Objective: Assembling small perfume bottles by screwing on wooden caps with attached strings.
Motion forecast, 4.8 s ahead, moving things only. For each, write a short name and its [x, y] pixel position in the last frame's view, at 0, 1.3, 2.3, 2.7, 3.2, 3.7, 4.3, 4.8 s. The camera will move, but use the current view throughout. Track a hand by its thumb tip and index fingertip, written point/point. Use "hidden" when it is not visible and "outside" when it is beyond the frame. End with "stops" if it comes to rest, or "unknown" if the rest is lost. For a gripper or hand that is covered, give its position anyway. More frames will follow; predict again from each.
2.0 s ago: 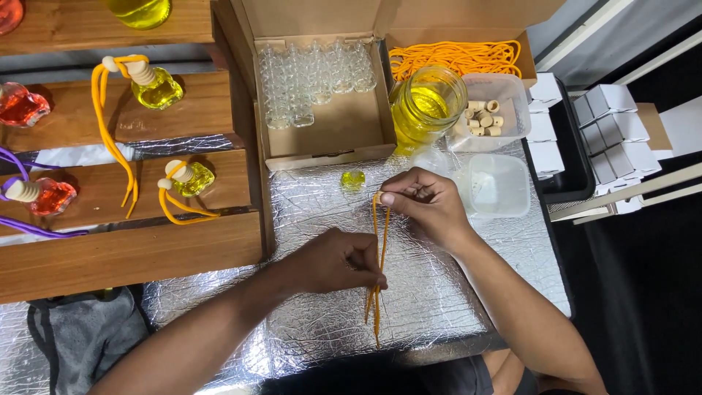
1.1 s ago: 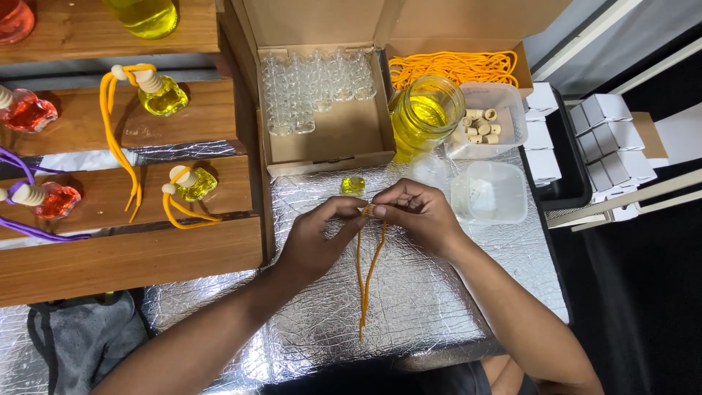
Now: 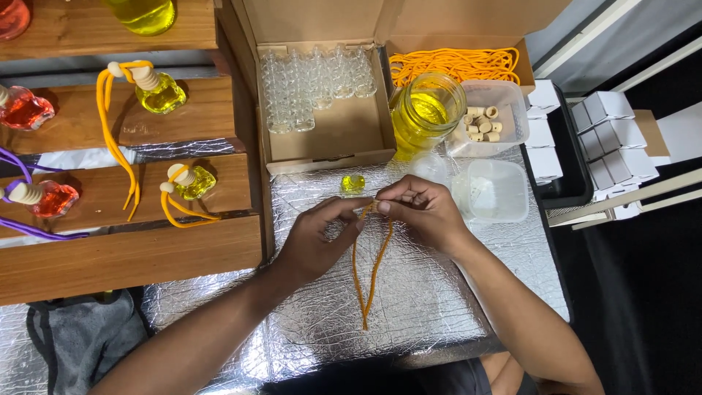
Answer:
small glass bottle of yellow perfume: [352, 183] [352, 183] [352, 183] [352, 183] [352, 183] [352, 183] [377, 232] [366, 214]
left hand: [357, 222]/[370, 199] [373, 234]/[375, 231] [383, 256]/[376, 247] [381, 290]/[391, 288] [373, 284]/[371, 298] [341, 213]/[363, 203] [372, 242]/[380, 246] [363, 222]/[367, 201]

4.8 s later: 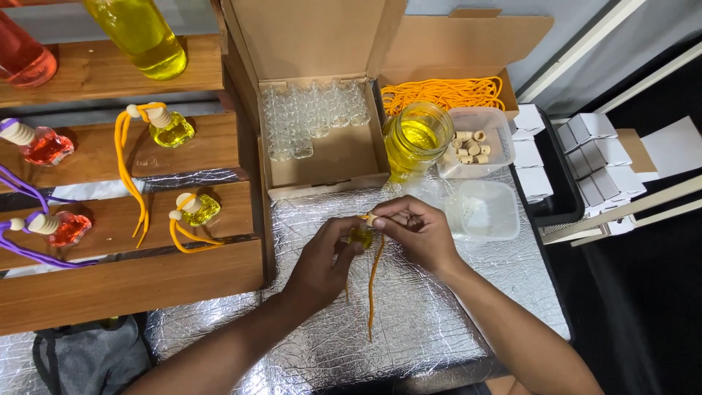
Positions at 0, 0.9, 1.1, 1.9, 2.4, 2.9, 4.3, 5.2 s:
left hand: [359, 244]/[363, 224] [363, 241]/[363, 227] [365, 241]/[363, 228] [365, 248]/[366, 223] [366, 248]/[364, 222] [364, 246]/[356, 239] [373, 259]/[365, 229] [367, 250]/[360, 233]

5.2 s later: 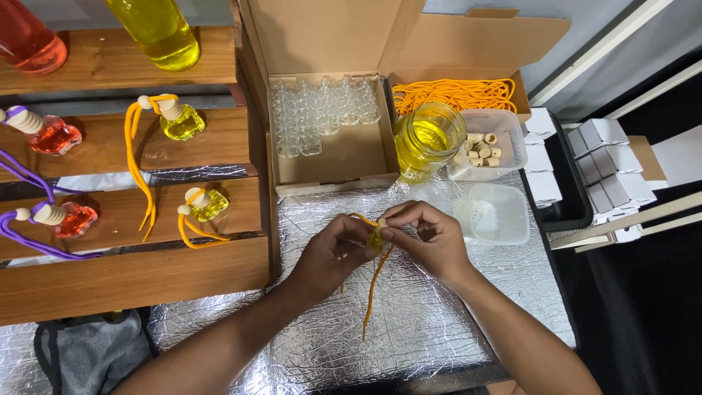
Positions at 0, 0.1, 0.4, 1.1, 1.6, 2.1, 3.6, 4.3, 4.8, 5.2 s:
wooden cap with orange string: [381, 224] [381, 225] [383, 225] [379, 238] [376, 239] [383, 236] [383, 232] [374, 231] stops
small glass bottle of yellow perfume: [375, 238] [376, 241] [377, 242] [370, 249] [366, 251] [374, 252] [372, 243] [366, 241] [370, 229] [370, 229]
left hand: [375, 252]/[367, 234] [378, 256]/[370, 231] [381, 258]/[382, 234] [376, 256]/[382, 245] [376, 260]/[366, 252] [383, 258]/[389, 256] [375, 256]/[375, 231] [328, 279]/[355, 276] [341, 264]/[359, 258] [361, 257]/[360, 258]
right hand: [383, 235]/[389, 225] [383, 236]/[389, 227] [384, 236]/[391, 226] [376, 247]/[371, 234] [369, 252]/[368, 239] [377, 245]/[366, 229] [375, 237]/[372, 226] [378, 242]/[374, 231] [367, 314]/[363, 288] [377, 281]/[377, 273]

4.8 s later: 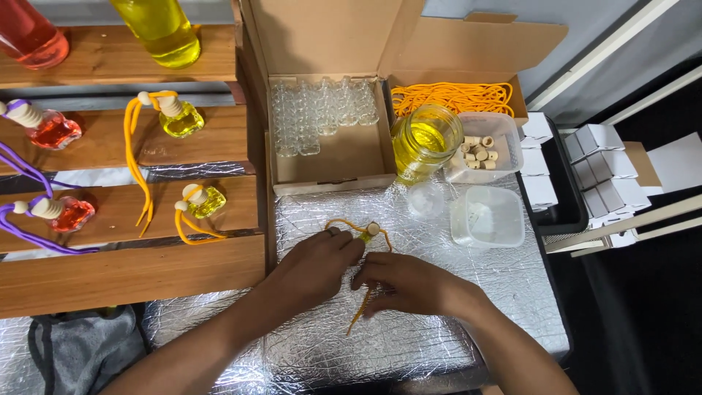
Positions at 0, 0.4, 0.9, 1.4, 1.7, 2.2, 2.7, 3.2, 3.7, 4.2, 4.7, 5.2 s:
wooden cap with orange string: [373, 229] [373, 228] [372, 225] [367, 217] stops
left hand: [338, 263]/[356, 257] [358, 256]/[357, 257] [359, 243]/[362, 241] [356, 238]/[357, 236] [357, 240]/[362, 240] [351, 235]/[357, 230] [356, 235]/[360, 232] [360, 243]/[367, 240] stops
right hand: [363, 313]/[359, 287] [373, 280]/[374, 272] [374, 257]/[378, 253] [374, 241]/[373, 238] [365, 254]/[368, 248] [369, 252]/[370, 249] [373, 239]/[373, 237] [366, 246]/[367, 245] [366, 253]/[363, 251] [371, 242]/[369, 240] stops

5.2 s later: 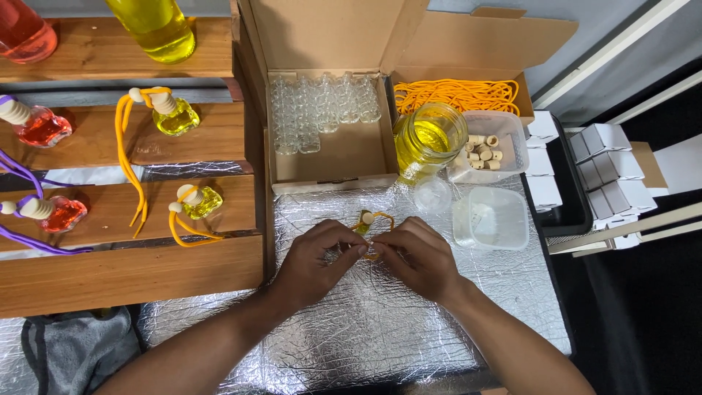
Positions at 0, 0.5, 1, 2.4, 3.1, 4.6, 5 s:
right hand: [374, 245]/[371, 242] [372, 250]/[372, 253] [376, 246]/[378, 249] [392, 238]/[388, 240] [457, 222]/[455, 221] [500, 166]/[506, 171] [496, 172]/[461, 148]

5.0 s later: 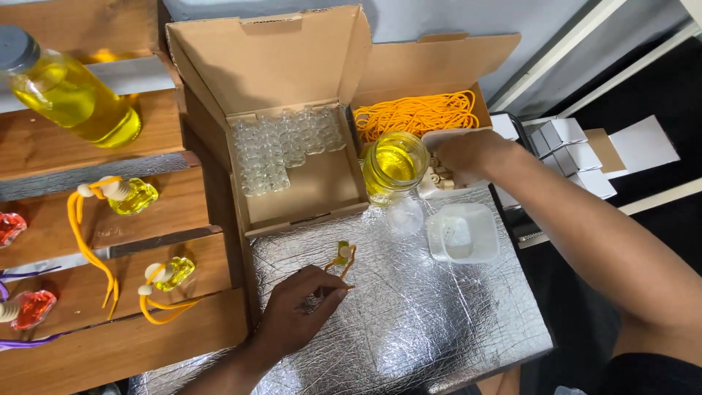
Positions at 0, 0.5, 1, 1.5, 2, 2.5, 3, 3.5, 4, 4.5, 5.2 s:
small wooden bead: hidden hidden hidden hidden hidden hidden hidden hidden hidden [471, 149] [349, 246]
left hand: [344, 294]/[347, 292] [342, 294]/[346, 292] [340, 295]/[344, 292] [342, 296]/[344, 294] [342, 296]/[343, 296] [341, 294]/[344, 295] [342, 291]/[344, 290] [337, 286]/[339, 289] [332, 278]/[336, 277] [326, 273]/[327, 272] [328, 271]/[326, 269]
right hand: [462, 187]/[427, 165] [454, 177]/[457, 176] [452, 164]/[447, 161] [469, 174]/[463, 193] [446, 184]/[467, 186] [459, 181]/[434, 159] [474, 181]/[468, 192] [460, 188]/[450, 192] [460, 177]/[457, 182] [480, 156]/[469, 155] [353, 254]/[343, 241]

